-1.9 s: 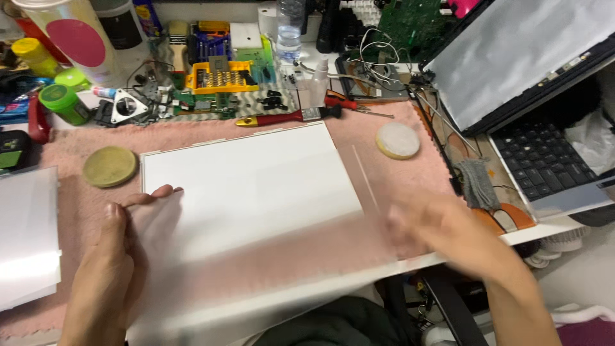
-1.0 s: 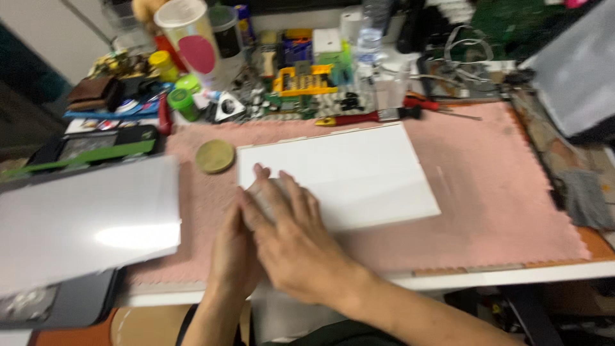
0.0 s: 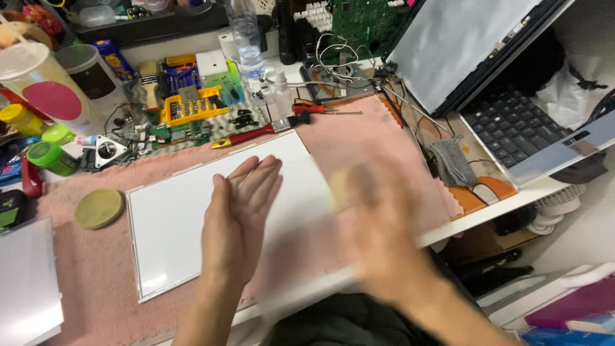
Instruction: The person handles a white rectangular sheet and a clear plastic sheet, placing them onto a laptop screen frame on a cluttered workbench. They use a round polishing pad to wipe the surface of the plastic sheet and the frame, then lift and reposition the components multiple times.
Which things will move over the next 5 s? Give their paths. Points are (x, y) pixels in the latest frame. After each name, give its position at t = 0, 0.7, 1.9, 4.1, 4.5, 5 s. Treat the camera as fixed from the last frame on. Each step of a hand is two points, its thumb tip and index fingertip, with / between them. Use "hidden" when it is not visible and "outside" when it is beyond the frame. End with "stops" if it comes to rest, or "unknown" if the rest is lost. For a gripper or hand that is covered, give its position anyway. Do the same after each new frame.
thick clear plastic sheet: (332, 216) (333, 206) (333, 183) (347, 207) (361, 213) (345, 231)
round yellow and white polishing pad: (350, 188) (424, 172) (495, 190) hidden (263, 223) (383, 148)
left hand: (217, 175)/(256, 162) (229, 172)/(267, 162) (143, 168)/(223, 132) (212, 209)/(273, 178) (224, 208)/(280, 180) (211, 213)/(266, 190)
right hand: (346, 217)/(348, 172) (423, 186)/(429, 150) (519, 180)/(498, 172) unknown

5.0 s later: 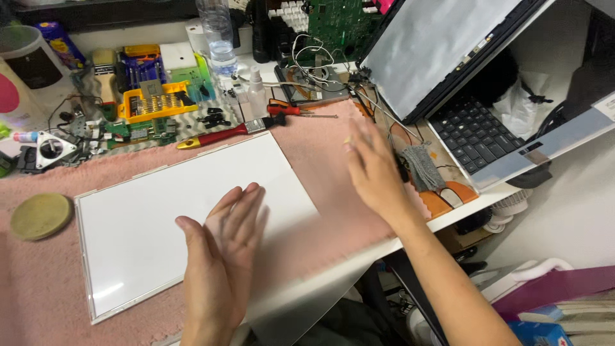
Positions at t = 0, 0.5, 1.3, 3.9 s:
white rectangular backlight frame: (192, 216) (192, 216) (192, 216) (213, 202)
thick clear plastic sheet: (322, 235) (318, 242) (300, 222) (242, 208)
round yellow and white polishing pad: (359, 152) (261, 225) (370, 208) hidden
left hand: (178, 219)/(240, 194) (177, 216)/(243, 189) (156, 212)/(221, 184) (82, 259)/(50, 229)
right hand: (345, 150)/(348, 120) (262, 260)/(253, 216) (356, 223)/(356, 199) (342, 169)/(338, 161)

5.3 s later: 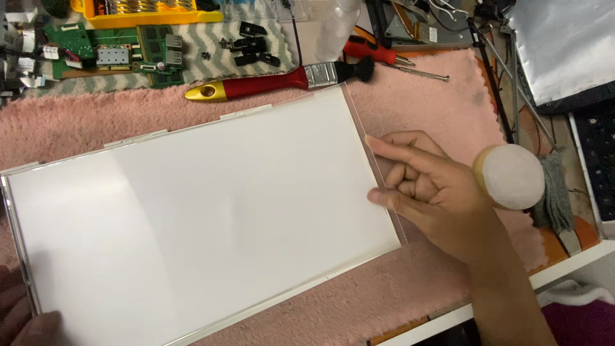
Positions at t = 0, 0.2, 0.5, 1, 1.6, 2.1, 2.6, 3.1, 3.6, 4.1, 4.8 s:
white rectangular backlight frame: hidden (203, 224) (199, 223) (209, 220) (215, 215) (224, 218) (220, 225) (230, 225) (230, 233) (227, 238) (232, 232)
thick clear plastic sheet: (208, 221) (211, 221) (214, 218) (228, 225) (233, 226) (235, 227) (233, 226) (230, 225) (230, 233) (227, 238) (232, 232)
right hand: (375, 199)/(371, 142) (371, 215)/(380, 133) (351, 230)/(379, 129) (359, 226)/(383, 130) (352, 260)/(383, 132) (356, 247)/(381, 130) (361, 244)/(378, 135) (402, 201)/(393, 161) (389, 204)/(377, 169) (392, 202)/(374, 162) (406, 185)/(394, 163)

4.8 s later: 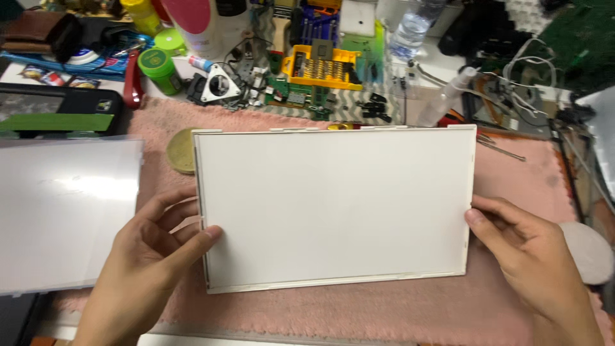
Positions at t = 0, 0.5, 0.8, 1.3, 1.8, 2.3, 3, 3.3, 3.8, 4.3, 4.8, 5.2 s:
white rectangular backlight frame: (336, 207) (323, 213) (332, 215) (305, 218) (301, 224) (307, 223) (319, 215) (342, 217) (365, 217) (358, 226) (326, 241) (316, 240)
thick clear plastic sheet: (336, 207) (323, 213) (332, 215) (305, 218) (301, 224) (307, 223) (319, 215) (342, 217) (365, 217) (358, 226) (326, 241) (316, 240)
left hand: (213, 230)/(203, 193) (196, 228)/(191, 188) (210, 222)/(220, 193) (195, 220)/(206, 191) (186, 229)/(198, 180) (186, 226)/(197, 175) (186, 226)/(198, 175) (202, 219)/(225, 195) (211, 308)/(232, 233) (217, 304)/(233, 231) (202, 243)/(221, 217) (220, 267)/(227, 211)
right hand: (470, 217)/(462, 201) (485, 238)/(471, 209) (480, 233)/(470, 209) (474, 247)/(456, 209) (473, 249)/(457, 213) (468, 247)/(452, 213) (462, 290)/(458, 194) (472, 282)/(467, 198) unknown

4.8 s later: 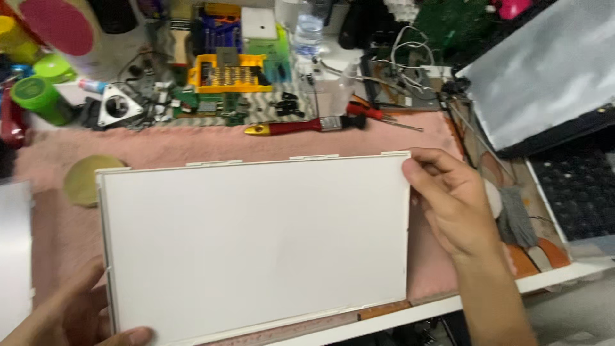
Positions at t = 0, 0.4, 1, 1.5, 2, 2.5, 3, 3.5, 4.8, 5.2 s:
white rectangular backlight frame: (259, 245) (251, 247) (266, 240) (271, 242) (222, 186) (227, 184) (221, 186) (211, 186) stops
thick clear plastic sheet: (259, 245) (251, 247) (266, 240) (271, 242) (222, 186) (227, 184) (221, 186) (211, 186) stops
thin translucent plastic film: (14, 255) (14, 255) (14, 255) (14, 255) (14, 255) (14, 255) (14, 255) outside outside outside
left hand: (123, 283)/(144, 249) (152, 302)/(152, 241) (147, 329)/(152, 268) (128, 284)/(106, 320) (63, 226)/(77, 233) (110, 223)/(100, 228) (42, 292)/outside (5, 330)/(10, 295) outside outside
right hand: (410, 168)/(408, 157) (409, 167)/(412, 155) (389, 218)/(388, 136) (381, 205)/(370, 170) (335, 171)/(329, 138) (325, 173)/(320, 144) (332, 187)/(328, 157) (336, 214)/(325, 186) (116, 273)/(118, 254) (312, 254)/(299, 226)

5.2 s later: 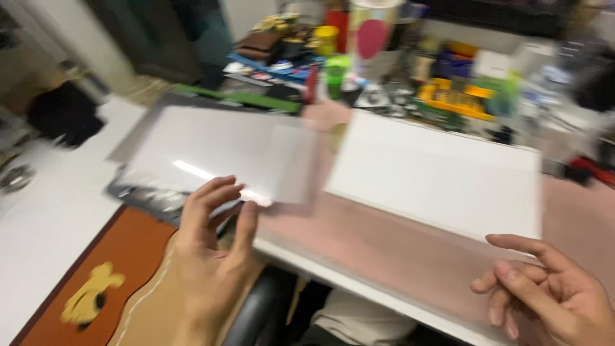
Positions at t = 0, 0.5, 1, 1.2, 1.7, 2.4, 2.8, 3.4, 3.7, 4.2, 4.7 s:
round yellow and white polishing pad: outside outside outside outside (466, 233) outside (475, 270) (588, 288) (494, 301) outside outside
thin translucent plastic film: (380, 226) (438, 265) (438, 272) (487, 278) (549, 321) (533, 282) (532, 295) (555, 284) (561, 283) (575, 263) outside
left hand: (252, 211)/(246, 191) (307, 240)/(312, 206) (357, 255)/(364, 230) (419, 280)/(413, 246) (451, 273)/(451, 271) (460, 263)/(455, 260) (452, 260)/(453, 256) (465, 254)/(458, 245) (461, 261)/(461, 240) (477, 240)/(475, 218) (522, 294)/(534, 299)
right hand: (497, 267)/(485, 241) outside/(591, 299) outside outside (482, 261)/(472, 212) outside (495, 300)/(497, 241) (596, 314)/(606, 265) (502, 331)/(493, 279) outside outside

